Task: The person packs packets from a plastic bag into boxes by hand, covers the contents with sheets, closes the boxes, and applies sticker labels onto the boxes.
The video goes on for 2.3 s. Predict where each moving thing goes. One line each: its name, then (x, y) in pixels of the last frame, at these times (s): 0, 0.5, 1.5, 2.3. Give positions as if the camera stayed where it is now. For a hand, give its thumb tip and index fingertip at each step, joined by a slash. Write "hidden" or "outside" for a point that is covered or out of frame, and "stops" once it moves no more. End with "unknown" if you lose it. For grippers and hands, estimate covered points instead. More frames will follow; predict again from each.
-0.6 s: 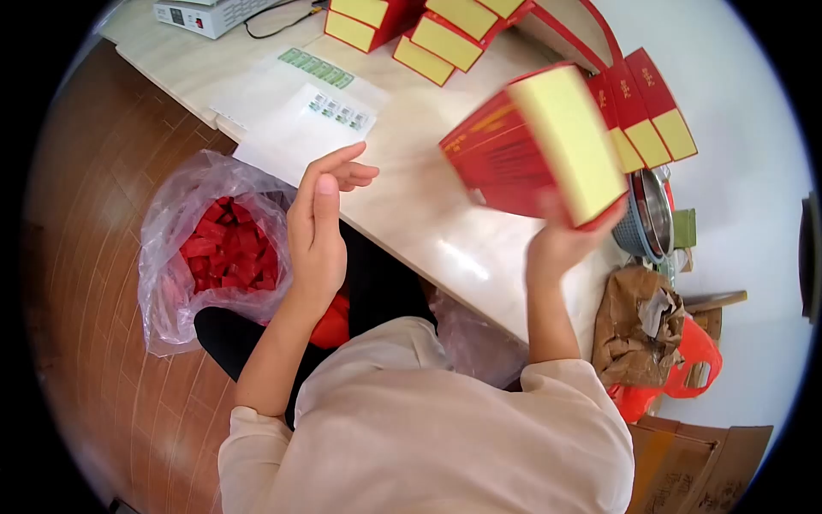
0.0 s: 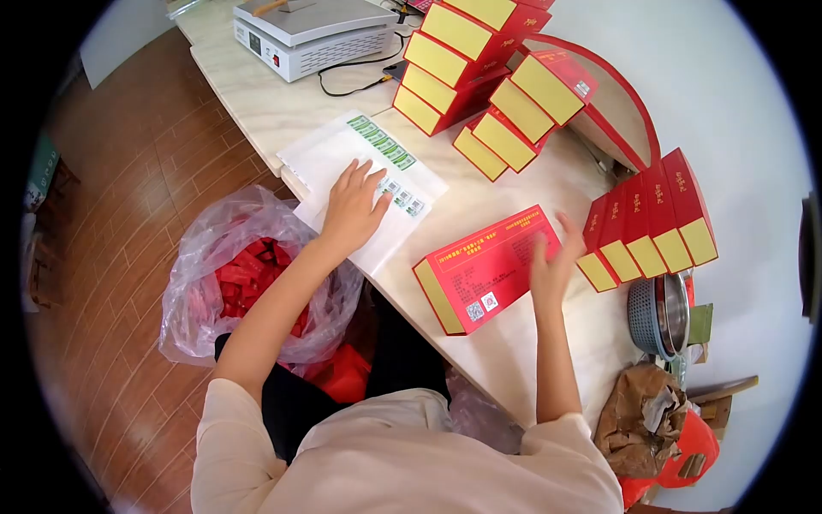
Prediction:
green sticker label: (406, 162) (404, 161) (458, 128) (526, 276)
left hand: (383, 194)/(380, 170) (388, 190)/(389, 176) (382, 173)/(385, 162) (499, 281)/(502, 275)
right hand: (538, 235)/(560, 216) (400, 178)/(406, 161) (465, 132)/(468, 132) (518, 278)/(517, 270)

